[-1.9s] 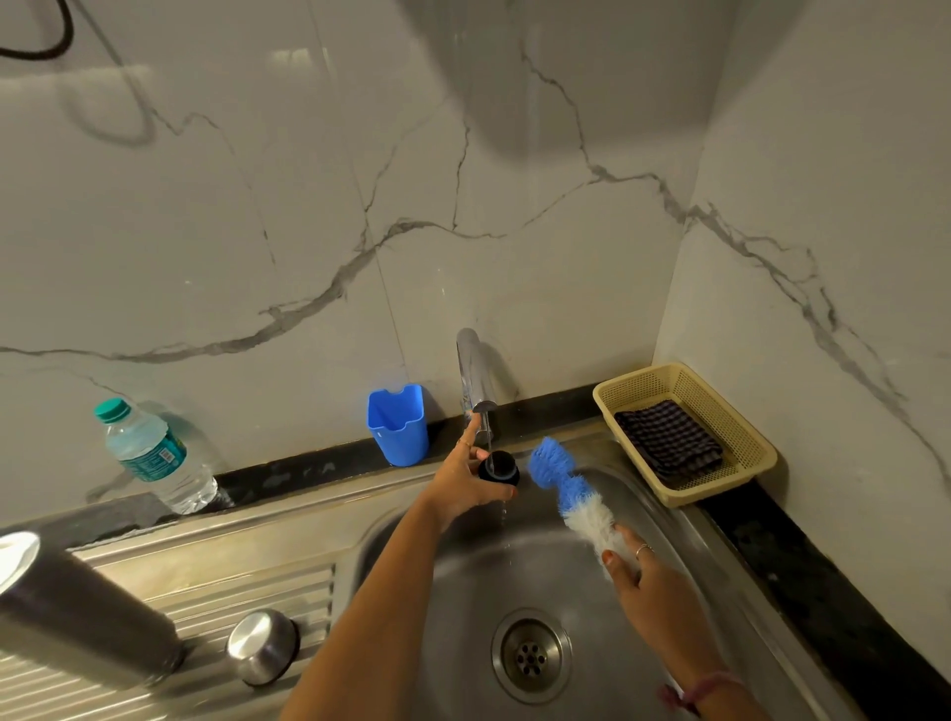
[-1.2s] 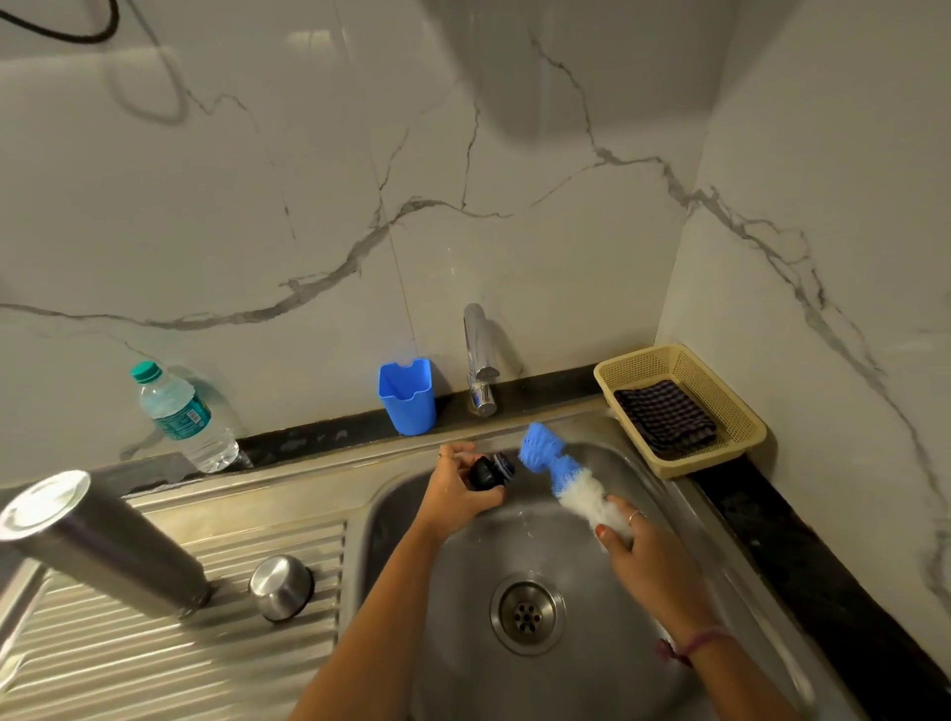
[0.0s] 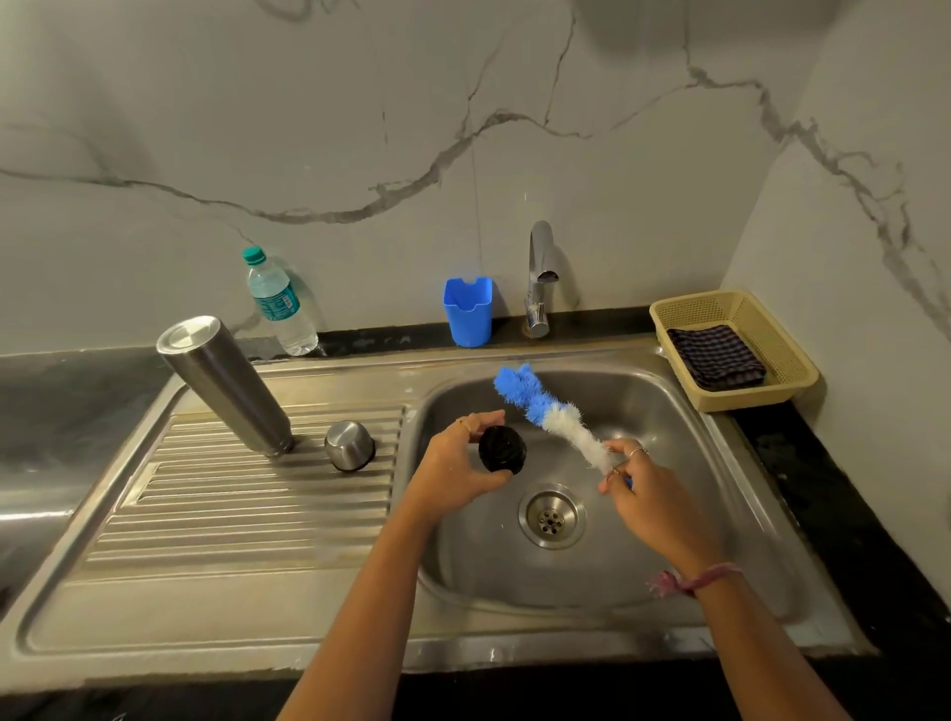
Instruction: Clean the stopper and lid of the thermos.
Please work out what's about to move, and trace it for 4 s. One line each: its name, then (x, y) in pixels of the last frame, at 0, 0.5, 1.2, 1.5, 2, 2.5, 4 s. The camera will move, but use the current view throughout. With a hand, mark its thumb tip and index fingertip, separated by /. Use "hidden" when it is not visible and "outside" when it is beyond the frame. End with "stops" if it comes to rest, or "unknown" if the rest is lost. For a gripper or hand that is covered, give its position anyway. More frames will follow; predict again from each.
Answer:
black thermos stopper: (502, 449) (463, 475) (419, 485) (381, 487) (267, 485) stops
blue and white bottle brush: (569, 427) (532, 420) (492, 432) (479, 435) (464, 447) (461, 450) (508, 459)
left hand: (504, 476)/(497, 417) (470, 502)/(462, 436) (426, 513)/(414, 443) (392, 513)/(377, 447) (288, 508)/(269, 450) (290, 512)/(258, 461) (366, 458)/(353, 417)
right hand: (611, 475)/(602, 449) (567, 474)/(560, 447) (519, 483)/(520, 456) (499, 496)/(508, 466) (470, 509)/(488, 478) (469, 512)/(483, 483) (508, 519)/(534, 490)

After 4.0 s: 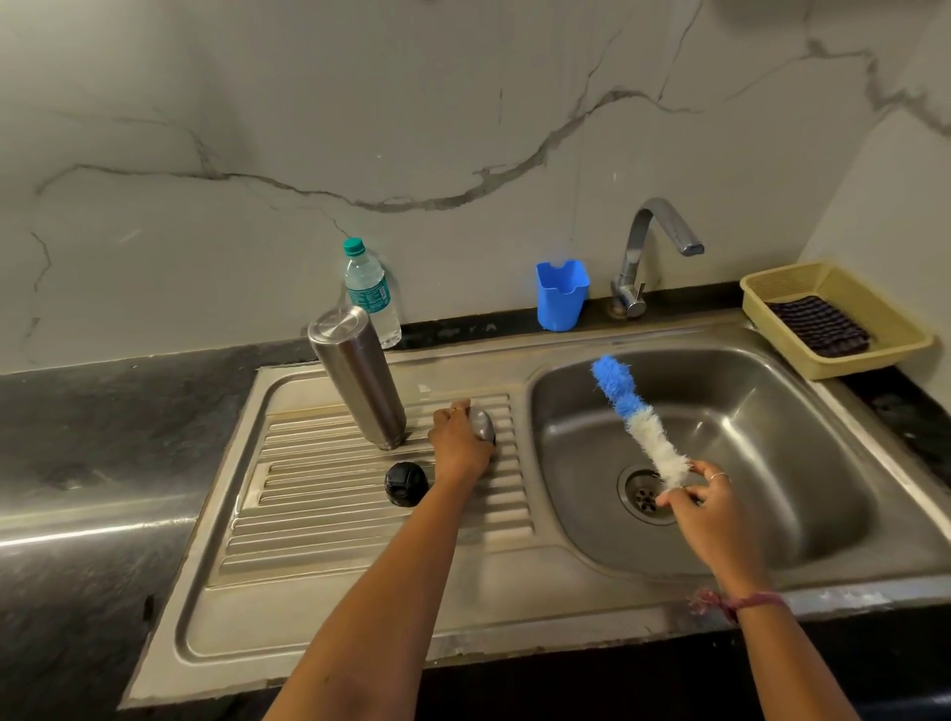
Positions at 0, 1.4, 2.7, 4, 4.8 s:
steel thermos lid: (477, 427) (674, 347) (665, 347) (658, 347) (658, 353)
blue and white bottle brush: (649, 434) (796, 389) (771, 390) (764, 392) (763, 390)
left hand: (489, 444)/(466, 404) (693, 367)/(657, 332) (678, 360)/(647, 338) (672, 363)/(638, 295) (673, 371)/(646, 336)
right hand: (662, 491)/(679, 463) (817, 444)/(815, 430) (801, 438)/(794, 430) (794, 441)/(788, 434) (785, 419)/(785, 412)

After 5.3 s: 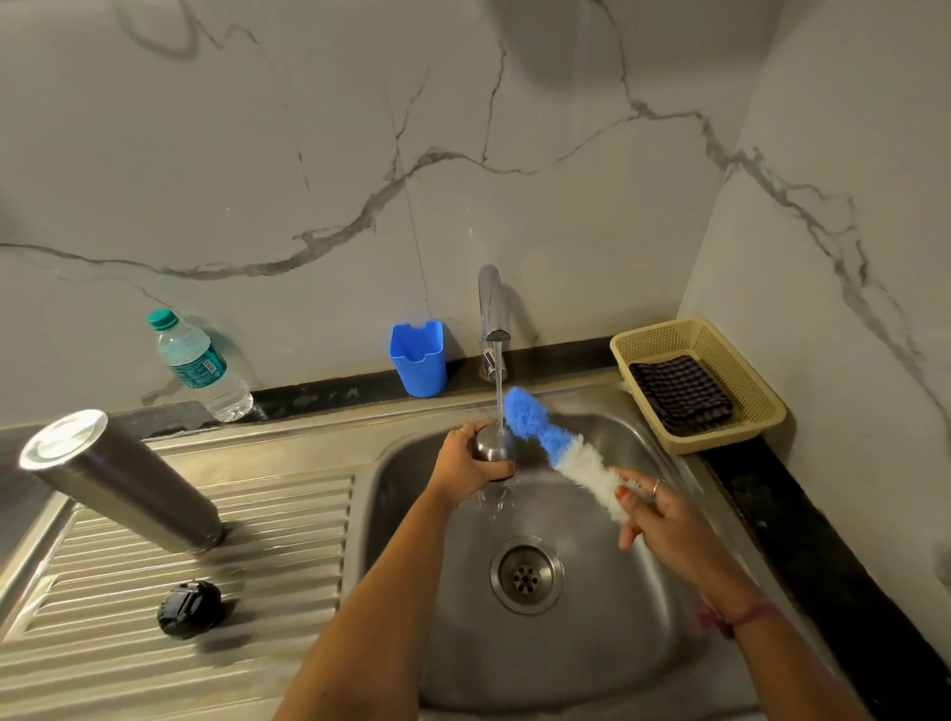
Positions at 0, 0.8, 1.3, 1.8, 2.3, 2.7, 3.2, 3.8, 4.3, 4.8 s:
steel thermos lid: (495, 444) (505, 450) (499, 464) (500, 461) (496, 450) (497, 456) (480, 449) (491, 437) (499, 433) (499, 441)
blue and white bottle brush: (585, 467) (570, 459) (559, 478) (556, 468) (563, 460) (556, 467) (543, 472) (539, 463) (548, 462) (554, 477)
left hand: (518, 473)/(496, 428) (528, 474)/(499, 436) (513, 468)/(482, 425) (497, 457)/(478, 436) (475, 448)/(476, 440) (478, 450)/(481, 437) (467, 426)/(476, 435) (479, 404)/(488, 412) (480, 417)/(500, 420) (486, 417)/(511, 422)
right hand: (618, 488)/(607, 469) (598, 470)/(591, 455) (593, 480)/(583, 468) (588, 477)/(582, 468) (598, 469)/(578, 441) (573, 478)/(575, 450) (558, 491)/(562, 456) (556, 493)/(560, 450) (562, 489)/(568, 454) (565, 505)/(572, 469)

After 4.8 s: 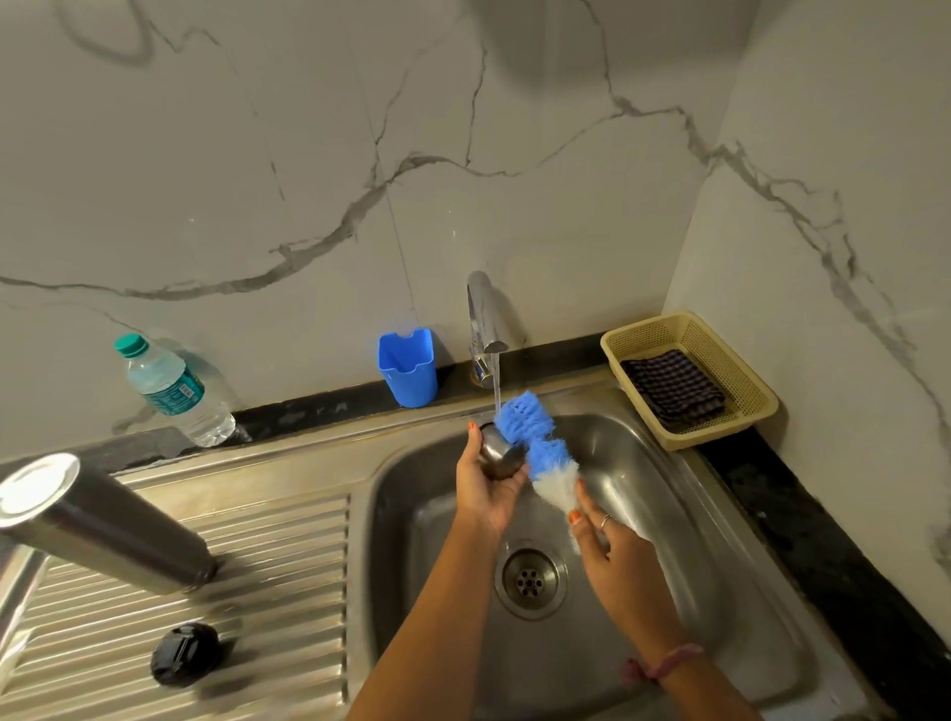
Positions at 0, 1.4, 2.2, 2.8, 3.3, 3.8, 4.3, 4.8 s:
steel thermos lid: (498, 450) (499, 446) (487, 445) (493, 460) (491, 461) (486, 456) (486, 470) (487, 462)
blue and white bottle brush: (559, 486) (566, 487) (560, 500) (612, 488) (555, 454) (554, 483) (547, 496) (550, 479)
left hand: (483, 427)/(508, 429) (488, 430)/(511, 435) (465, 427)/(506, 435) (476, 439)/(499, 453) (489, 432)/(505, 448) (480, 434)/(497, 448) (492, 445)/(509, 456) (486, 429)/(512, 450)
right hand: (572, 515)/(576, 476) (581, 518)/(589, 477) (575, 537)/(580, 492) (636, 517)/(638, 487) (608, 465)/(563, 443) (574, 491)/(563, 471) (563, 489)/(562, 505) (569, 483)/(563, 470)

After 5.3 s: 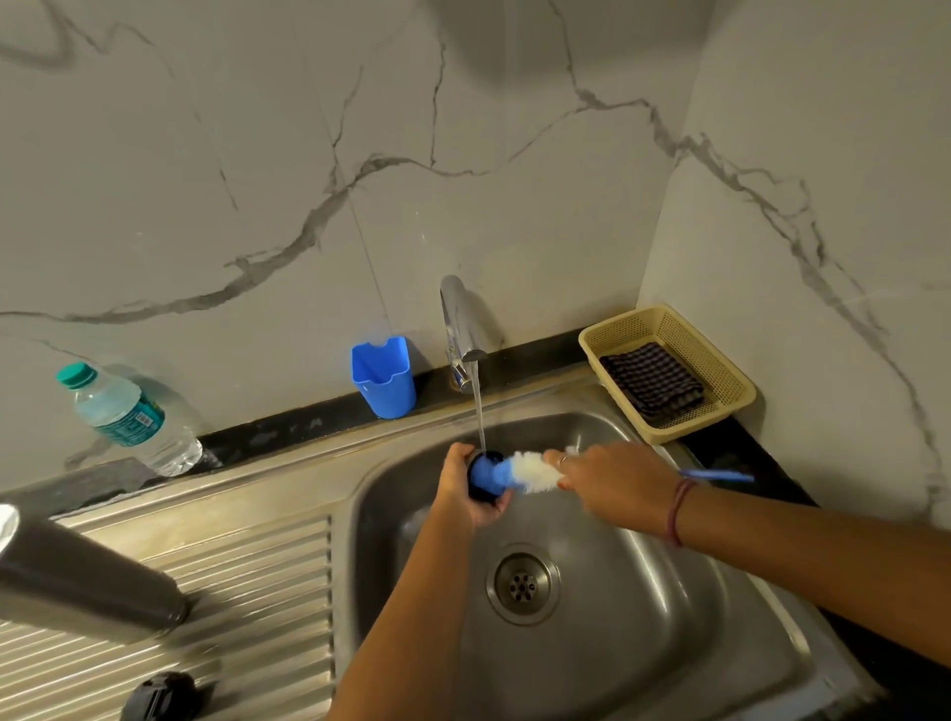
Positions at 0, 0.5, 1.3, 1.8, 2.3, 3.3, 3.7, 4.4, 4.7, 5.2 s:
steel thermos lid: (483, 476) (489, 476) (492, 482) (496, 492) (497, 477) (493, 474) (482, 463) (475, 450) stops
blue and white bottle brush: (541, 471) (541, 467) (550, 474) (546, 479) (550, 502) (581, 510) (624, 532) (630, 510) (627, 508) (623, 506)
left hand: (483, 447)/(502, 463) (482, 452)/(505, 471) (483, 453)/(504, 471) (497, 457)/(515, 484) (486, 453)/(513, 467) (517, 464)/(488, 468) (511, 488)/(471, 437) (474, 462)/(469, 441) (460, 450)/(492, 444) (461, 443)/(488, 445)
right hand: (571, 473)/(553, 445) (575, 462)/(537, 434) (570, 477)/(565, 465) (615, 502)/(566, 474) (573, 505)/(573, 509) (616, 512)/(585, 477) (633, 547)/(632, 509) (639, 532)/(656, 509) (635, 531)/(652, 509) (631, 529)/(650, 505)

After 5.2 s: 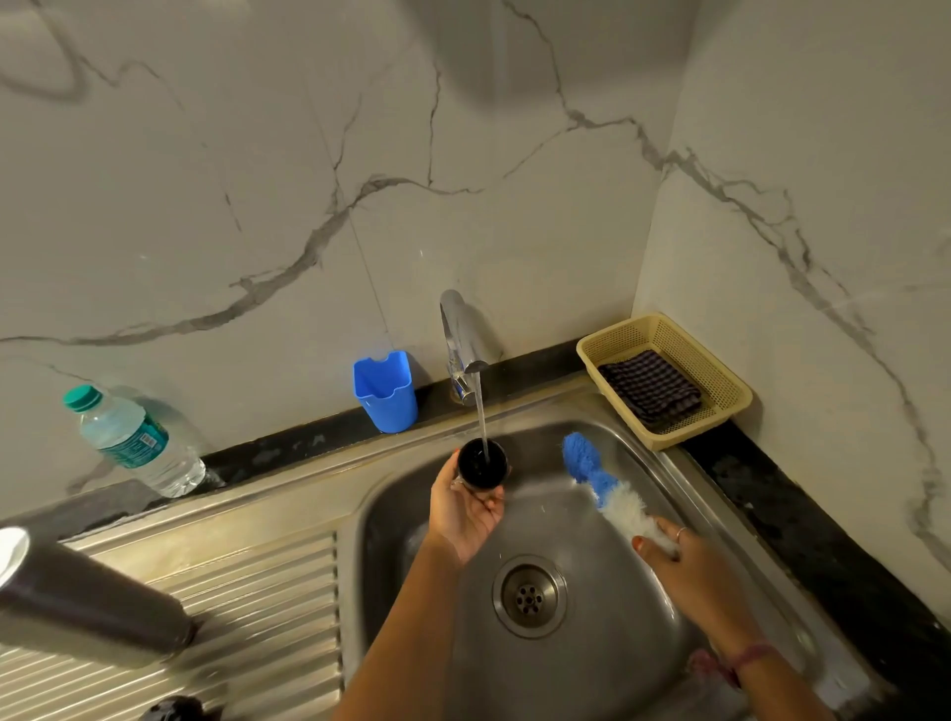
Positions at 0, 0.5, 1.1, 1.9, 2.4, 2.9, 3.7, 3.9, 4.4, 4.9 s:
steel thermos lid: (481, 465) (496, 475) (479, 463) (472, 435) (477, 503) (480, 587) (452, 614) (433, 611) (409, 649) (387, 671)
blue and white bottle brush: (627, 513) (628, 516) (615, 524) (599, 526) (605, 532) (599, 533) (553, 506) (529, 501) (496, 549) (467, 593)
left hand: (464, 455)/(491, 456) (511, 490)/(478, 450) (490, 495)/(462, 414) (474, 469)/(463, 372) (486, 536)/(453, 440) (507, 618)/(459, 548) (478, 644)/(442, 579) (455, 642)/(424, 570) (435, 686)/(384, 594) (410, 703)/(362, 618)
right hand: (636, 535)/(653, 511) (636, 541)/(652, 517) (626, 546)/(636, 524) (611, 547)/(620, 526) (628, 579)/(622, 513) (652, 579)/(639, 542) (627, 585)/(616, 545) (602, 584)/(594, 546) (554, 635)/(547, 593) (526, 690)/(519, 646)

